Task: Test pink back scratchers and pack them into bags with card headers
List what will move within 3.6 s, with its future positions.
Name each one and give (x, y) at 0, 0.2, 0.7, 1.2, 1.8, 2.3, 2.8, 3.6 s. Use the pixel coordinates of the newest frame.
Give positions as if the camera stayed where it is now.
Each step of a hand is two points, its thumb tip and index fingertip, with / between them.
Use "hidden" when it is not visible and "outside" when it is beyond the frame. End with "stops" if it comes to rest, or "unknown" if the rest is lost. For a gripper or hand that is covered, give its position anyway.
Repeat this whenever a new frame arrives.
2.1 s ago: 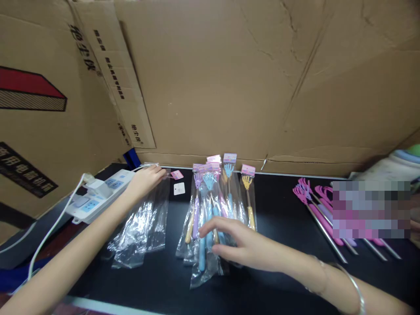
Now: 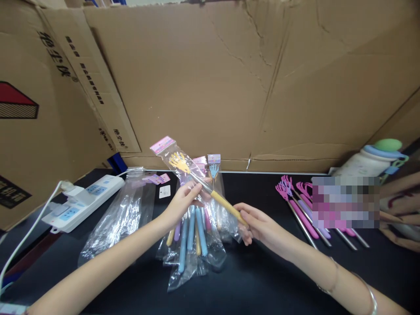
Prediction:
yellow back scratcher claw with metal shaft: (192, 174) (193, 184) (247, 214) (204, 210) (203, 226) (187, 282) (153, 230) (227, 224)
yellow handle grip: (230, 208) (237, 217) (297, 227) (253, 221) (253, 232) hidden hidden (296, 223)
clear plastic bag with pink card header: (202, 184) (186, 181) (184, 207) (193, 254) (171, 244) stops
left hand: (204, 183)/(210, 181) (191, 182)/(198, 186) (177, 181)/(183, 191) (213, 212)/(216, 204) (214, 226)/(213, 227) (226, 282)/(208, 290) (144, 233)/(145, 231) (234, 235)/(234, 233)
right hand: (240, 210)/(231, 214) (248, 219)/(235, 219) (316, 226)/(315, 242) (271, 220)/(260, 222) (252, 231)/(248, 227) (247, 285)/(243, 281) unknown

